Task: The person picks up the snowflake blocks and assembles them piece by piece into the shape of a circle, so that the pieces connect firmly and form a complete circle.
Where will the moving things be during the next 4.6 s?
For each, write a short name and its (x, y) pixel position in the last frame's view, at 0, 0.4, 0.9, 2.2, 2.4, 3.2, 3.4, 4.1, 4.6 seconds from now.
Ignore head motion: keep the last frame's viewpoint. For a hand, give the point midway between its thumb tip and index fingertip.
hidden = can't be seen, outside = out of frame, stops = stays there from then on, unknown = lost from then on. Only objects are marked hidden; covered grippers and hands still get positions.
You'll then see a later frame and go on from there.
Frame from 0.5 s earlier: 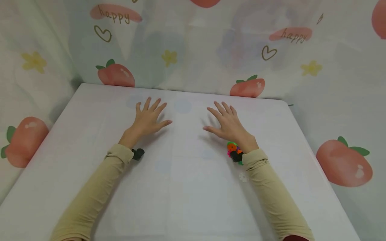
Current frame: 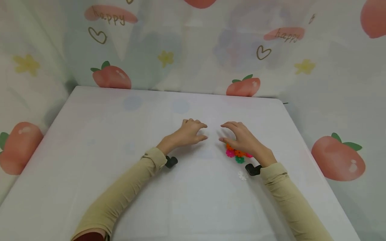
orange snowflake block: (229, 147) (229, 147) (231, 147) (185, 123) (185, 121) (181, 118) (180, 119) (180, 119) (175, 127)
orange snowflake block: hidden hidden (238, 152) (209, 130) (203, 125) (187, 120) (186, 120) (185, 121) (182, 124)
left hand: (213, 132) (230, 140) (238, 145) (193, 123) (191, 122) (187, 120) stops
right hand: (227, 133) (239, 144) (246, 152) (217, 128) (211, 124) (196, 118) (195, 118) (192, 118) (190, 120)

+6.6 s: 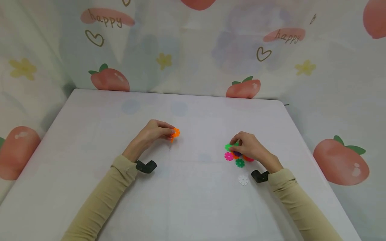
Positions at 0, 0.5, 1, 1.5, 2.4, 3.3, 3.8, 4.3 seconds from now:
light green snowflake block: (229, 147) (223, 141) (204, 133) (188, 131) (183, 132) (181, 131) (177, 130) (177, 129)
right hand: (237, 147) (232, 141) (212, 132) (197, 130) (191, 131) (189, 129) (207, 126) (231, 127)

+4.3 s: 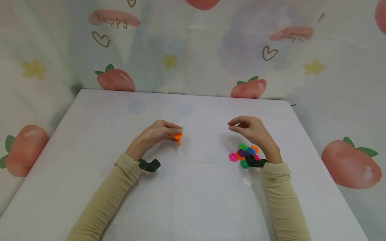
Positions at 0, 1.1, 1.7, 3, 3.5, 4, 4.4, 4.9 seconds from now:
orange snowflake block: (179, 142) (177, 142) (177, 142) (177, 142) (177, 143) (174, 143) (172, 146) (170, 147)
light green snowflake block: (242, 147) (242, 144) (237, 142) (195, 128) (187, 126) (184, 128) (182, 131) (181, 130)
purple snowflake block: (242, 153) (242, 153) (236, 149) hidden hidden hidden hidden (234, 151)
blue snowflake block: (251, 151) (251, 151) (242, 147) hidden (236, 141) stops
right hand: (235, 127) (249, 146) (245, 141) (203, 126) (195, 124) (191, 125) (190, 127) (208, 134)

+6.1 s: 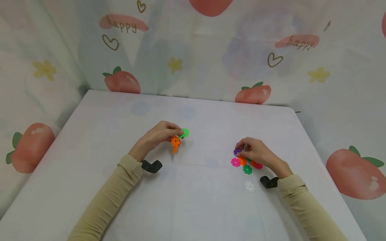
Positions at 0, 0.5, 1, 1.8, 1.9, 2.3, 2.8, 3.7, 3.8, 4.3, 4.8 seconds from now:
orange snowflake block: (175, 149) (176, 150) (175, 149) (177, 150) (177, 149) (185, 154) (183, 156) stops
orange snowflake block: (176, 142) (177, 143) (176, 143) (178, 142) (177, 142) (182, 147) (180, 149) stops
purple snowflake block: (238, 152) (233, 147) (214, 138) (194, 134) (193, 134) stops
left hand: (190, 133) (191, 134) (192, 135) (193, 135) stops
right hand: (243, 152) (239, 146) (221, 137) (202, 135) (201, 134) (201, 135) (212, 139) (246, 165) (249, 168) (254, 182) (255, 183)

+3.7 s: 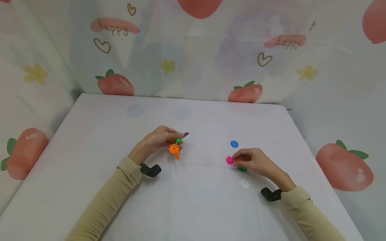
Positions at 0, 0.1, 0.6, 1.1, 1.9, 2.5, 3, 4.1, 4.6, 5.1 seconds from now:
orange snowflake block: (177, 156) (178, 156) (177, 155) (176, 155) (175, 154) (177, 155) (176, 155) (179, 163) stops
orange snowflake block: (174, 149) (174, 149) (173, 148) (173, 148) (172, 147) (174, 148) (173, 148) (174, 156) (177, 159) (175, 159)
light green snowflake block: (177, 143) (177, 143) (176, 142) (176, 142) (176, 141) (177, 142) (176, 142) (175, 149) stops
light green snowflake block: (180, 139) (180, 139) (178, 138) (178, 138) (179, 137) (180, 138) (179, 138) (177, 143) (174, 145) (173, 145)
purple snowflake block: (186, 135) (186, 134) (184, 134) (184, 134) (184, 132) (185, 133) (185, 133) (181, 138) (179, 139) (178, 139)
white snowflake block: (245, 184) (245, 184) (244, 182) (243, 182) (231, 157) (214, 142) (199, 133) (187, 135) (183, 135) (182, 135)
right hand: (240, 162) (243, 166) (248, 179) (249, 180) (237, 157) (220, 141) (205, 132) (194, 132) (204, 134) (225, 143)

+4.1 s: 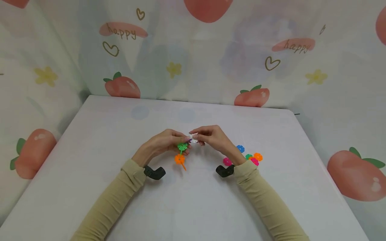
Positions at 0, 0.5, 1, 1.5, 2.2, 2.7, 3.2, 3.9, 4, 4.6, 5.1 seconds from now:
orange snowflake block: (184, 166) (189, 168) (187, 167) (187, 168) (186, 168) (187, 168) (188, 168) (189, 168) (189, 168) (187, 168) (194, 174)
orange snowflake block: (180, 159) (183, 163) (180, 163) (180, 163) (180, 163) (181, 163) (181, 162) (182, 162) (182, 163) (181, 163) (187, 170)
light green snowflake block: (181, 153) (182, 156) (179, 155) (180, 155) (179, 155) (180, 156) (180, 156) (181, 156) (181, 156) (180, 156) (184, 163)
light green snowflake block: (182, 146) (180, 148) (178, 148) (179, 148) (178, 148) (179, 148) (179, 148) (180, 148) (180, 148) (180, 149) (181, 157)
purple snowflake block: (187, 141) (184, 142) (183, 142) (184, 142) (183, 142) (184, 142) (184, 142) (184, 142) (184, 142) (185, 143) (184, 149)
white snowflake block: (192, 138) (188, 138) (188, 138) (188, 139) (188, 138) (188, 139) (189, 139) (190, 139) (189, 139) (190, 141) (188, 145)
orange snowflake block: (243, 164) (243, 164) (243, 164) (236, 158) (238, 156) (227, 146) (208, 141) (198, 139) (198, 139) (198, 136) (193, 137)
right hand: (200, 135) (210, 138) (231, 147) (241, 155) (243, 154) (233, 144) (215, 140) (206, 140) (205, 140) (204, 140) (202, 140)

